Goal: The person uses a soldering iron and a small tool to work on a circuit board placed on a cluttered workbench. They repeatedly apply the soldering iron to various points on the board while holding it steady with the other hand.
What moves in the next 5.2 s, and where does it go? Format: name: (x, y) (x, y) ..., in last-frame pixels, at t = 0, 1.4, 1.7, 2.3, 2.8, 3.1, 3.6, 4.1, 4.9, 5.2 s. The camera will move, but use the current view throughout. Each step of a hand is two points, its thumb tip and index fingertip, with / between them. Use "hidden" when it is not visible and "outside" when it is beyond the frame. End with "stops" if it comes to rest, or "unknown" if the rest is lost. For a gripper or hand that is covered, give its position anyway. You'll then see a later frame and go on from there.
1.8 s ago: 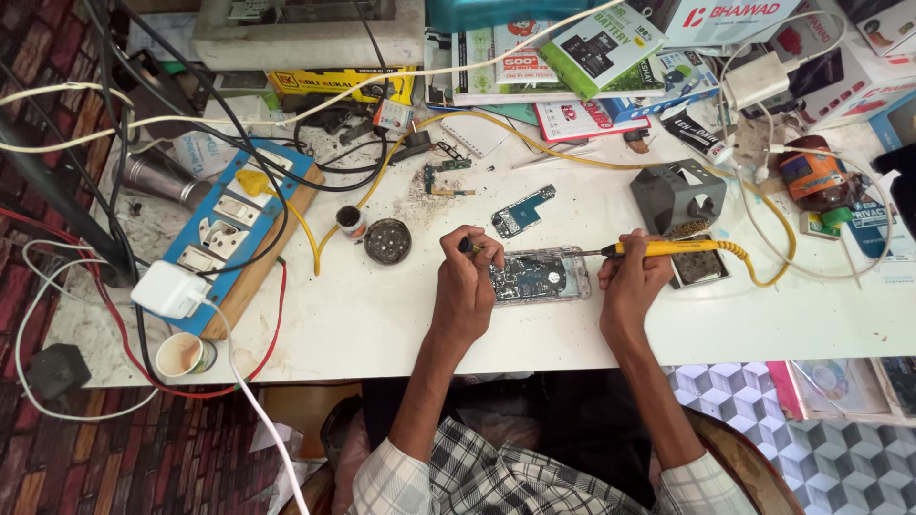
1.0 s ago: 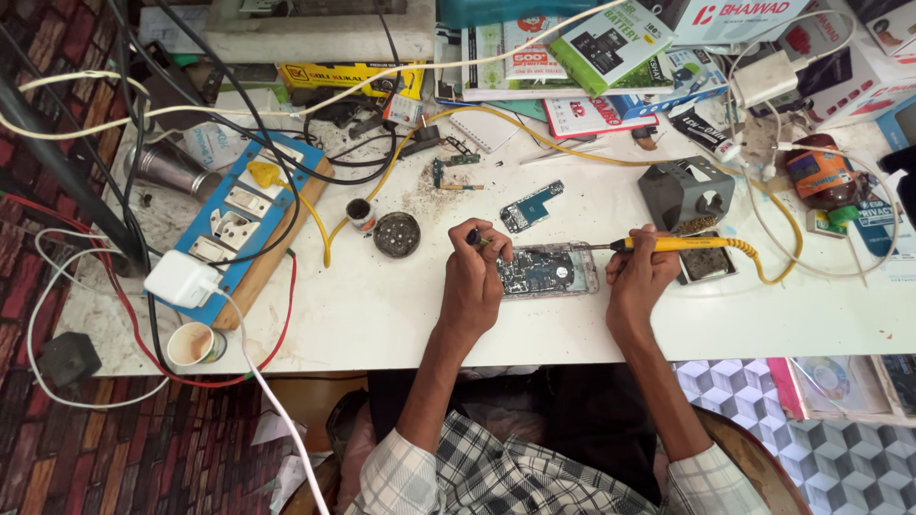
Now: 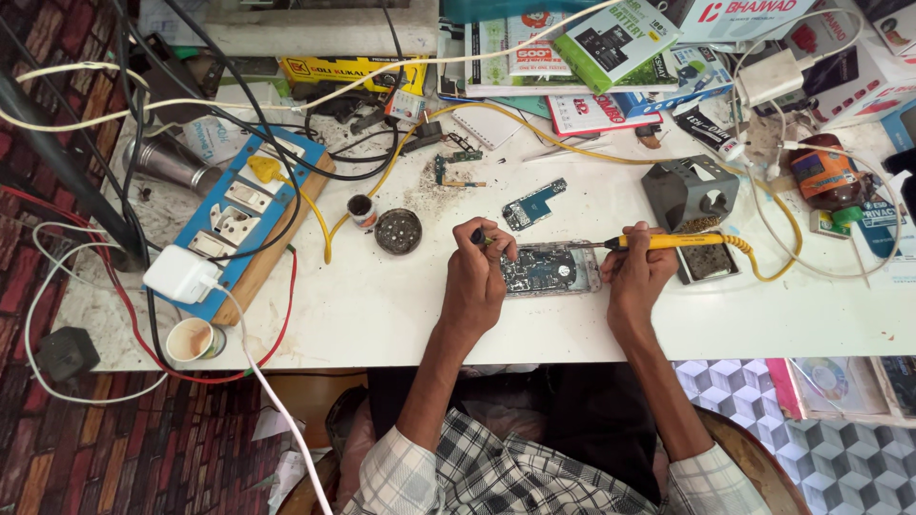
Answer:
yellow soldering iron: (648, 242) (657, 246) (660, 247) (669, 248) (670, 250) (658, 246) (670, 252) (685, 251) stops
small black and green screwdriver: (487, 243) (482, 244) (482, 242) (484, 242) (477, 241) (485, 244) (468, 239) hidden hidden hidden
opened phone with exposed circuit board: (545, 269) (545, 271) (545, 271) (553, 277) (553, 276) (556, 279) (560, 283) (569, 275) (558, 272) (549, 266)
left hand: (499, 240)/(490, 228) (495, 238)/(487, 230) (497, 239)/(488, 229) (499, 240)/(496, 220) (493, 234)/(490, 216) (499, 239)/(498, 219) (481, 233)/(484, 213) (547, 308)/(493, 244) (530, 302)/(490, 243) (549, 319)/(483, 283)
right hand: (643, 224)/(626, 238) (654, 227)/(636, 240) (657, 229)/(642, 242) (671, 231)/(653, 242) (668, 230)/(649, 243) (650, 227)/(633, 241) (669, 233)/(649, 244) (690, 231)/(663, 241) stops

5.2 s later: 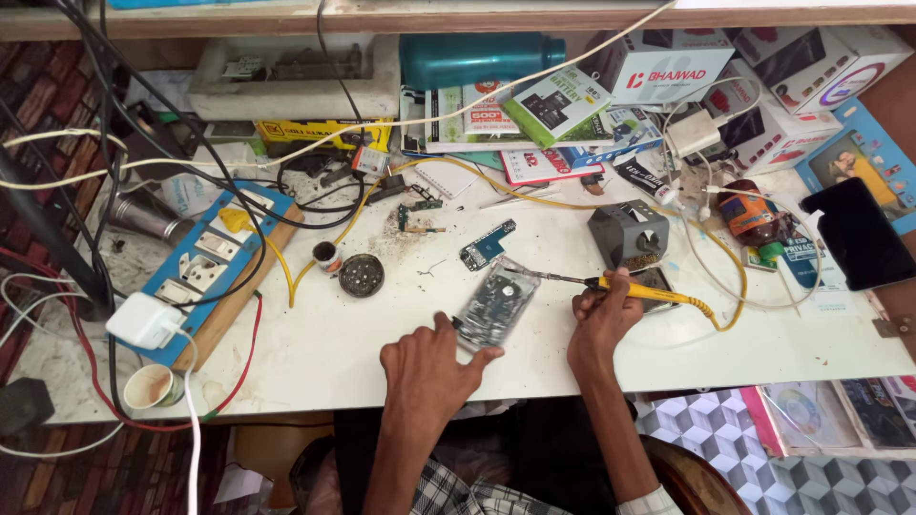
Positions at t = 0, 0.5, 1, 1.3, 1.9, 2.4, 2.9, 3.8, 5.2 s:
yellow soldering iron: (623, 288) (634, 295) (629, 290) (628, 291) (623, 298) (622, 299) (624, 302) (626, 311) (604, 310)
small black and green screwdriver: hidden hidden hidden hidden (407, 321) (415, 313) (419, 302) (427, 283) (439, 293)
opened phone with exposed circuit board: (495, 305) (505, 314) (479, 336) (478, 333) (477, 331) (477, 331) (476, 330) (473, 312) (466, 310)
left hand: (498, 355)/(436, 324) (464, 300)/(487, 263) (462, 347)/(443, 326) (466, 344)/(437, 319) (388, 323)/(389, 292) (396, 308)/(409, 294) (490, 360)/(478, 296) (424, 279)/(448, 277) (443, 287)/(464, 283)
right hand: (625, 271)/(606, 279) (647, 277)/(622, 284) (641, 274)/(617, 281) (634, 271)/(614, 283) (627, 280)/(606, 289) (627, 283)/(607, 290) (630, 285)/(609, 293) (631, 294)/(613, 302) (598, 291)/(596, 311)

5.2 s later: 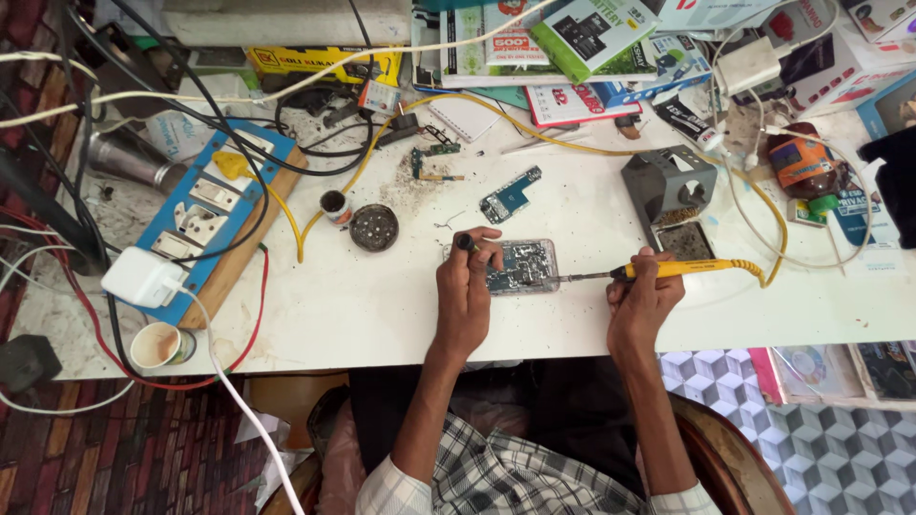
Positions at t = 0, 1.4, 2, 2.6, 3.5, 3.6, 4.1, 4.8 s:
yellow soldering iron: (651, 269) (651, 270) (653, 273) (648, 271) (648, 263) (652, 262) (662, 252) (648, 256)
opened phone with exposed circuit board: (504, 267) (503, 266) (505, 265) (505, 267) (506, 270) (506, 270) (510, 275) (509, 288)
left hand: (481, 243)/(501, 237) (495, 247)/(505, 258) (489, 245)/(500, 254) (486, 244)/(497, 253) (488, 246)/(498, 256) (488, 245)/(498, 255) (480, 248)/(497, 256) (492, 262)/(500, 264)
right hand: (647, 248)/(641, 269) (643, 253)/(642, 268) (647, 256)/(645, 272) (643, 251)/(643, 273) (642, 244)/(635, 260) (649, 244)/(645, 258) (674, 229)/(644, 248) (660, 248)/(636, 246)

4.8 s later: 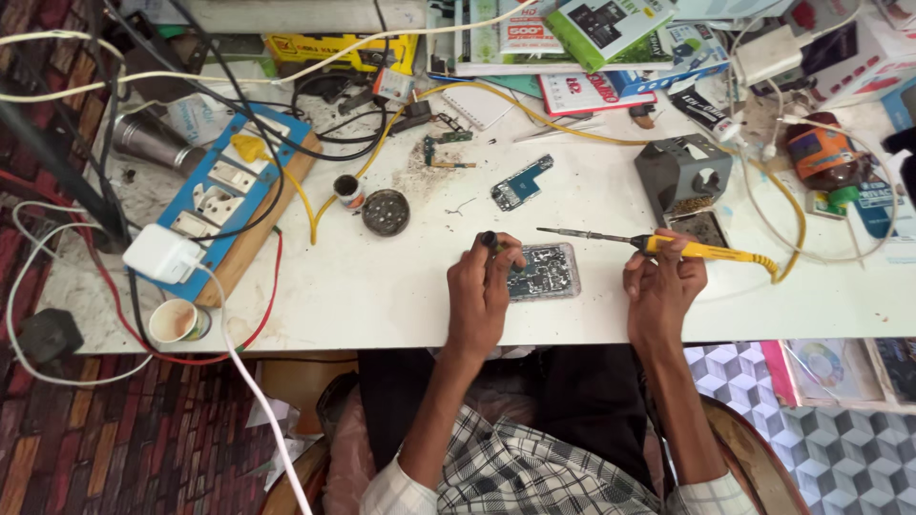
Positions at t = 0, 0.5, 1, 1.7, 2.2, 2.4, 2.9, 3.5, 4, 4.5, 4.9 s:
yellow soldering iron: (670, 246) (687, 254) (674, 248) (682, 250) (681, 253) (678, 254) (676, 258) (673, 256) (672, 260) (670, 251) (672, 252)
small black and green screwdriver: (499, 246) (507, 228) (500, 242) (498, 240) (492, 238) (494, 244) (508, 239) stops
opened phone with exposed circuit board: (527, 273) (533, 269) (525, 257) (529, 261) (540, 263) (543, 264) (545, 271) (543, 266) (543, 269) (543, 262) (543, 270)
left hand: (511, 246)/(518, 249) (520, 224)/(525, 224) (511, 234)/(530, 211) (510, 233)/(525, 202) (509, 236)/(501, 206) (511, 239)/(498, 210) (526, 237)/(505, 192) (526, 239)/(496, 190) (526, 239)/(498, 187) (525, 235)/(503, 189) (526, 241)/(495, 191)
right hand: (683, 238)/(658, 235) (698, 232)/(676, 247) (678, 226)/(672, 236) (687, 226)/(676, 248) (692, 232)/(675, 246) (684, 232)/(670, 247) (680, 237)/(663, 252) stops

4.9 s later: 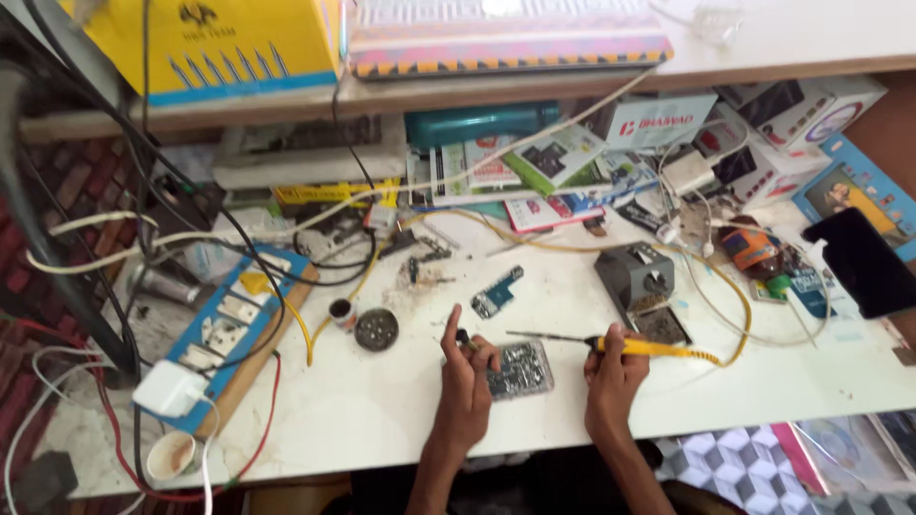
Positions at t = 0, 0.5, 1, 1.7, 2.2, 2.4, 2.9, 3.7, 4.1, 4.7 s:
yellow soldering iron: (620, 345) (620, 345) (619, 343) (627, 349) (625, 349) (625, 351) (629, 351) (634, 358) (636, 369) (636, 368)
right hand: (616, 327)/(609, 343) (615, 325)/(611, 340) (613, 324)/(611, 339) (623, 329)/(620, 342) (620, 330)/(619, 341) (621, 332)/(621, 345) (628, 329)/(621, 349) (632, 337)/(626, 355) (636, 346)/(630, 365) (634, 347)/(631, 367)

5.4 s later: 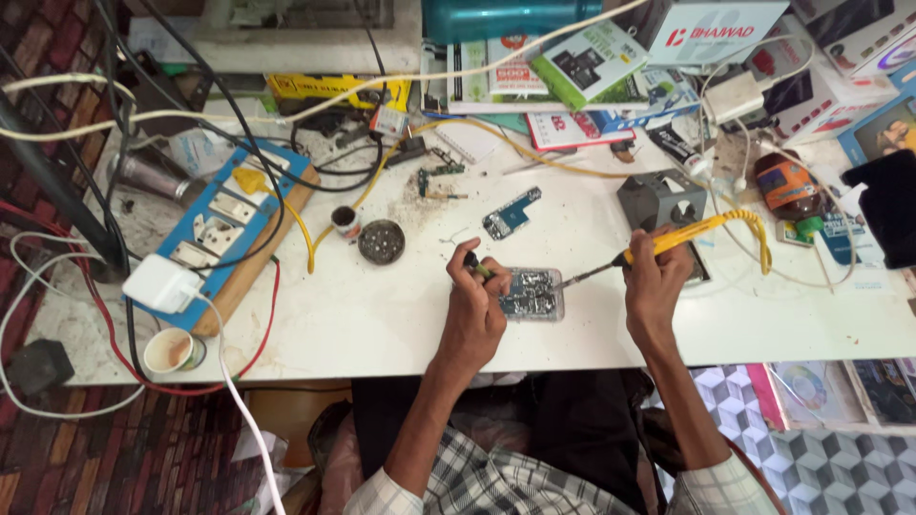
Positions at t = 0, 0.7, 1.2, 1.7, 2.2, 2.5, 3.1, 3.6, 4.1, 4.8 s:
yellow soldering iron: (648, 249) (654, 252) (645, 248) (641, 244) (638, 249) (641, 248) (639, 250) (641, 249) (653, 265) (658, 277)
small black and green screwdriver: (484, 270) (472, 277) (504, 286) (490, 281) (488, 281) (493, 272) (468, 260) (463, 263) (482, 262) (487, 274)
left hand: (490, 283)/(480, 242) (489, 278)/(472, 250) (507, 293)/(503, 257) (496, 288)/(492, 259) (495, 287)/(487, 259) (502, 280)/(495, 249) (481, 260)/(465, 233) (477, 267)/(460, 240) (490, 279)/(480, 235) (489, 286)/(487, 248)
right hand: (640, 232)/(639, 250) (644, 236)/(643, 253) (632, 233)/(633, 253) (628, 231)/(633, 247) (626, 235)/(630, 255) (628, 233)/(633, 254) (624, 235)/(633, 257) (631, 233)/(634, 251) (654, 244)/(642, 261) (656, 258)/(640, 272)

